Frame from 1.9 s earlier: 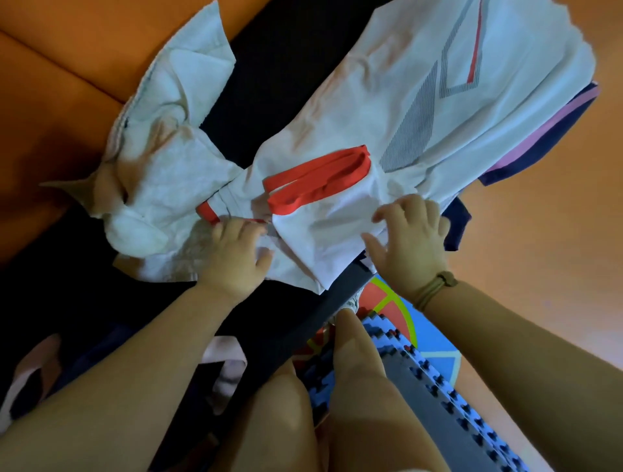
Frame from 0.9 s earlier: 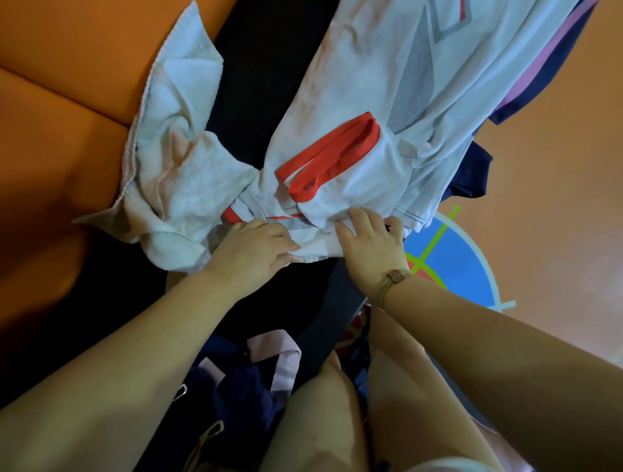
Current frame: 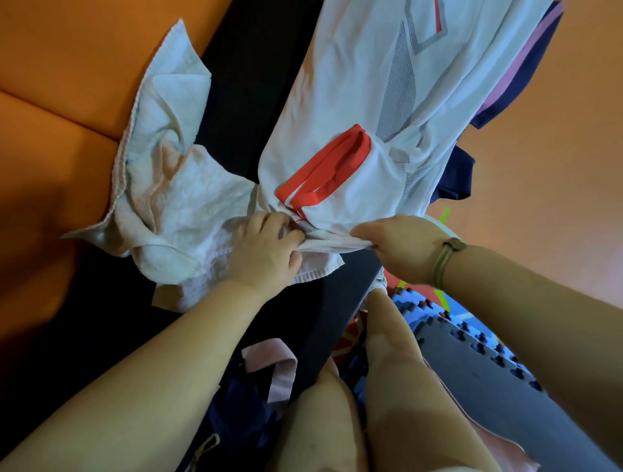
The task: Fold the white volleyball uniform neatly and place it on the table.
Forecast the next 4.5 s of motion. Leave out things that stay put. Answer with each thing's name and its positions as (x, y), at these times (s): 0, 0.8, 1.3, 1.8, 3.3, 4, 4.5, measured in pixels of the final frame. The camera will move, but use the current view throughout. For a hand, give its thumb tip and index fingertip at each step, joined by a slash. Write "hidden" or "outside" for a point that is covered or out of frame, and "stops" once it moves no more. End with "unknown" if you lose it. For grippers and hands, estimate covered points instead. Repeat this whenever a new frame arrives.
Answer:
white volleyball jersey with red trim: (375, 126) (397, 113) (450, 151) (478, 213) (431, 88) (429, 94) (476, 53)
left hand: (292, 253)/(295, 244) (297, 256)/(312, 247) (302, 298)/(305, 257) (321, 335)/(321, 352) (361, 135)/(337, 98) (334, 158)/(332, 165) (357, 99)/(359, 104)
right hand: (371, 238)/(344, 231) (414, 245)/(394, 243) (465, 324)/(452, 335) (477, 381)/(460, 392) (478, 140)/(499, 117) (439, 192)/(449, 201) (528, 121)/(544, 122)

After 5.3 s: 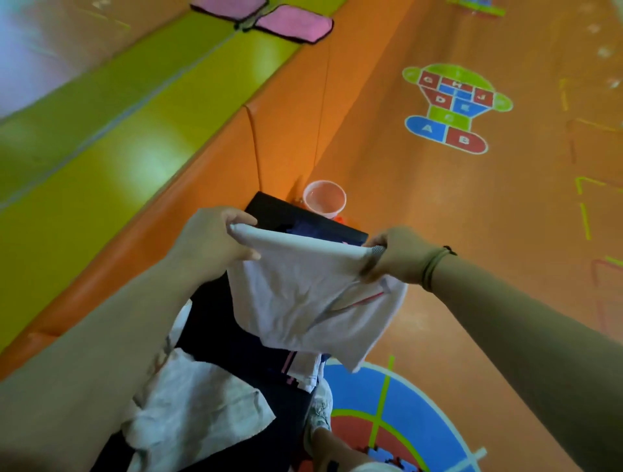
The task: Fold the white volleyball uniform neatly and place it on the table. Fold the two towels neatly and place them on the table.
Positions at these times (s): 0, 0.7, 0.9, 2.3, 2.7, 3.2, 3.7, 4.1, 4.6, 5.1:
white volleyball jersey with red trim: (311, 290) (305, 255) (289, 319) (295, 312) (294, 305) (281, 343) (291, 329) (288, 326) (273, 321) (264, 329)
cream houndstooth towel: (190, 404) (190, 404) (190, 404) (190, 404) (190, 404) (190, 404) (190, 404) (190, 404) (190, 404) (160, 376)
left hand: (259, 255)/(256, 220) (246, 286)/(248, 284) (238, 353)/(237, 351) (251, 370)/(260, 345) (250, 333)/(253, 330) (243, 307)/(248, 305) (260, 294)/(262, 289) (268, 345)/(270, 325) (253, 343)/(253, 341) (155, 422)/(112, 414)

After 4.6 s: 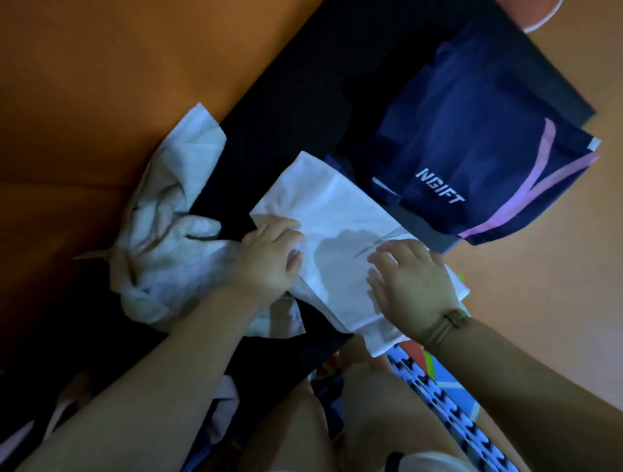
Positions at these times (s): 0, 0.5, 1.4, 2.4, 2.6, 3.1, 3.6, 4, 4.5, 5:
white volleyball jersey with red trim: (343, 248) (322, 255) stops
cream houndstooth towel: (175, 243) (183, 263) (154, 288) outside outside outside outside outside outside hidden
left hand: (300, 254)/(301, 243) (158, 294)/(105, 269) (29, 330)/(49, 325) outside outside unknown
right hand: (377, 287)/(380, 269) (276, 292)/(273, 276) (172, 291)/(196, 293) outside outside outside outside outside unknown

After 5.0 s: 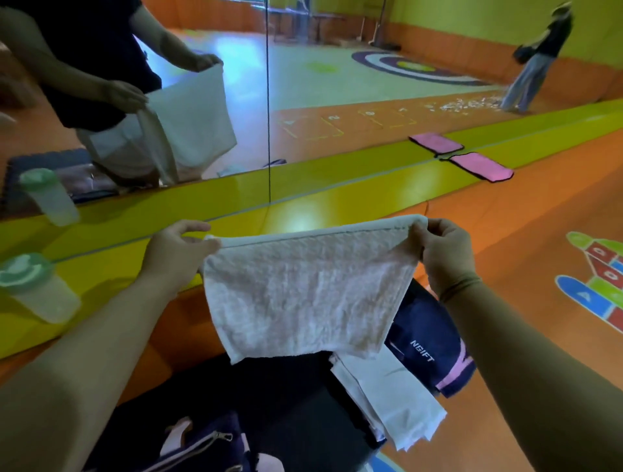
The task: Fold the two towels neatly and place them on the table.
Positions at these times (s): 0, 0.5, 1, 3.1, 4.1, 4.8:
cream houndstooth towel: (310, 290) (323, 282) (324, 269) (357, 377) (342, 373) (343, 374)
left hand: (221, 240)/(214, 231) (207, 226)/(209, 225) (201, 192)/(211, 183) (285, 339)/(287, 342) (291, 416)/(270, 408) (287, 403)/(281, 413)
right hand: (411, 222)/(410, 225) (430, 202)/(444, 194) (447, 188)/(452, 180) (414, 338)/(419, 340) (386, 417)/(403, 408) (391, 407)/(399, 419)

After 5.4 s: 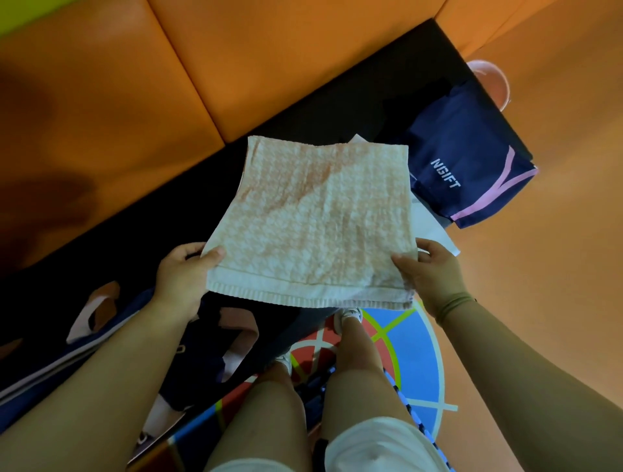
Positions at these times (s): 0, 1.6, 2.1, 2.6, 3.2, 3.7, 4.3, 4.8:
cream houndstooth towel: (319, 224) (273, 181) (360, 172) (461, 187) (394, 248) (390, 224) (379, 230) (378, 229)
right hand: (393, 255)/(403, 244) (470, 178)/(484, 166) outside (595, 285)/(596, 245) (486, 310)/(480, 298) (476, 254)/(472, 248) (461, 216)/(457, 229) (449, 214)/(450, 218)

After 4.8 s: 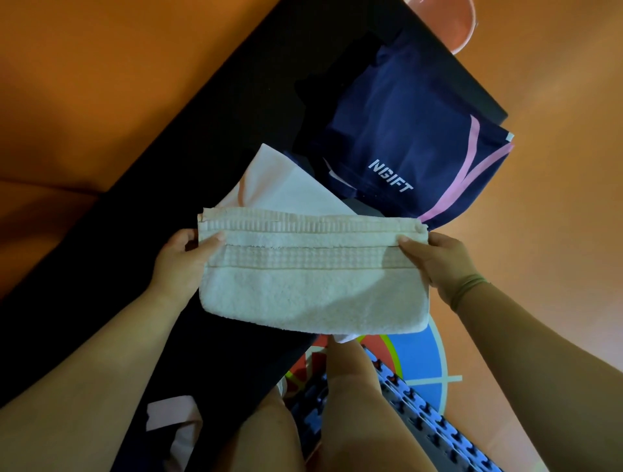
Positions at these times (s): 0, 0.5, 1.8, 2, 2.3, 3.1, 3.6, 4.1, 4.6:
cream houndstooth towel: (313, 272) (309, 289) outside (86, 464) (141, 445) (104, 376) (110, 353) stops
left hand: (222, 233)/(216, 232) (190, 266)/(179, 273) unknown
right hand: (401, 234)/(404, 236) (419, 255)/(421, 249) unknown

